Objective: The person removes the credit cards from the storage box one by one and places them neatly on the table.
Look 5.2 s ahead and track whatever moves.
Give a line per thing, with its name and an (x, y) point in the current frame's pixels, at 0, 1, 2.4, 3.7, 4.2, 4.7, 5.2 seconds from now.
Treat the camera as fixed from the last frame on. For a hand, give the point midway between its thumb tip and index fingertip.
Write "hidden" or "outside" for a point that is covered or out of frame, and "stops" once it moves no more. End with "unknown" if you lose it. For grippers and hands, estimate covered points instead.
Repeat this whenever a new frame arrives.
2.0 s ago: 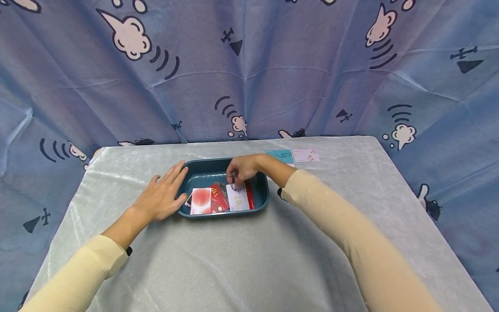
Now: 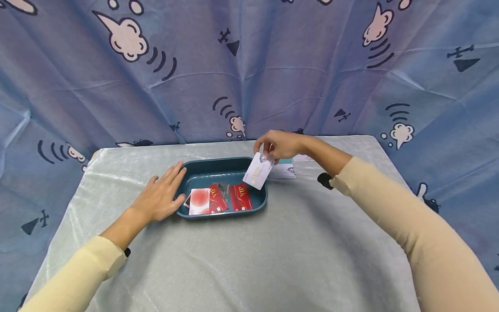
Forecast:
white VIP card: (258, 171) (302, 152) (310, 169) stops
right hand: (270, 157) (318, 146) (328, 166) (298, 145) (272, 150) (256, 159) (248, 168)

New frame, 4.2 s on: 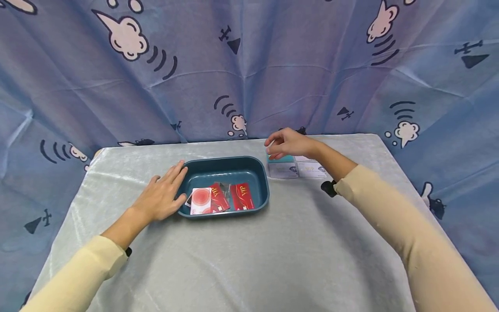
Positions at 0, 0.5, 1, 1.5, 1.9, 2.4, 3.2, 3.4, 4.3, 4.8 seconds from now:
red VIP card: (242, 197) (242, 197) (242, 197) (242, 197) (242, 197) (241, 197) (242, 197) (243, 197) (243, 195) (248, 188)
right hand: (274, 149) (257, 158) (250, 168) (246, 174) (244, 177) (244, 182) (242, 183) (243, 184) (246, 184) (255, 173)

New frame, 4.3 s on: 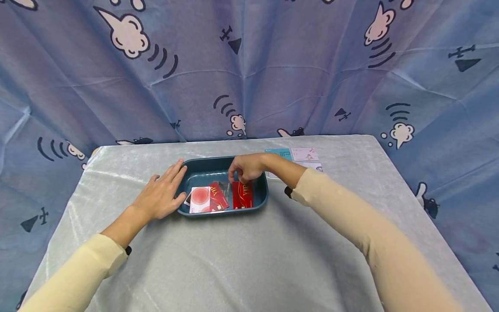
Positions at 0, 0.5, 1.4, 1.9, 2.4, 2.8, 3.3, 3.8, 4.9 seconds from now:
red VIP card: (242, 194) (248, 186) (276, 156) (289, 164) (287, 178) (286, 182) stops
right hand: (245, 182) (255, 172) (290, 145) (304, 156) (301, 170) (302, 176) (302, 179) (302, 181) (260, 156)

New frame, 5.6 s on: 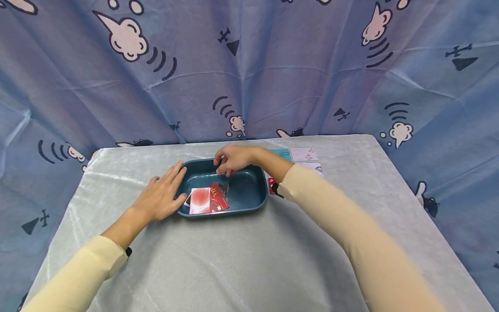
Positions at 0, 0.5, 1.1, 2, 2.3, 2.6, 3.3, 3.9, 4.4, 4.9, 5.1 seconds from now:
white card with red circle: (200, 200) (200, 200) (200, 201) (200, 201) (201, 200) (202, 200) (203, 198) (214, 196) (228, 179) (253, 165) (262, 163)
right hand: (225, 169) (214, 177) (209, 187) (205, 190) (206, 189) (207, 188) (210, 186) (223, 183) (242, 169) (269, 157) (277, 155)

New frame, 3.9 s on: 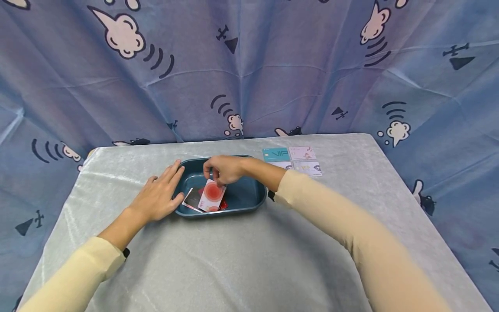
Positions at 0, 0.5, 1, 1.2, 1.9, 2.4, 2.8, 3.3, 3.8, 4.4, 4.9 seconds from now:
white card with red circle: (212, 196) (227, 178) (253, 164) (261, 162) (284, 165) (303, 176) (313, 181) stops
right hand: (222, 183) (241, 168) (267, 156) (276, 154) (300, 160) (317, 171) (327, 176) (328, 178) (327, 180) (312, 159) (283, 155)

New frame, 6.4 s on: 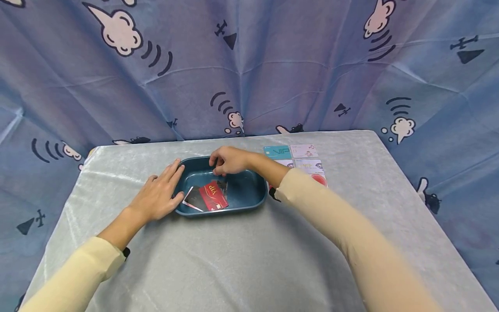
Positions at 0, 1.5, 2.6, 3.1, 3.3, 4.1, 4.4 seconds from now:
red VIP card: (214, 196) (215, 198) (228, 196) (242, 192) (247, 190) (264, 169) (273, 165)
right hand: (222, 170) (218, 184) (234, 181) (248, 178) (253, 174) (278, 157) (292, 156)

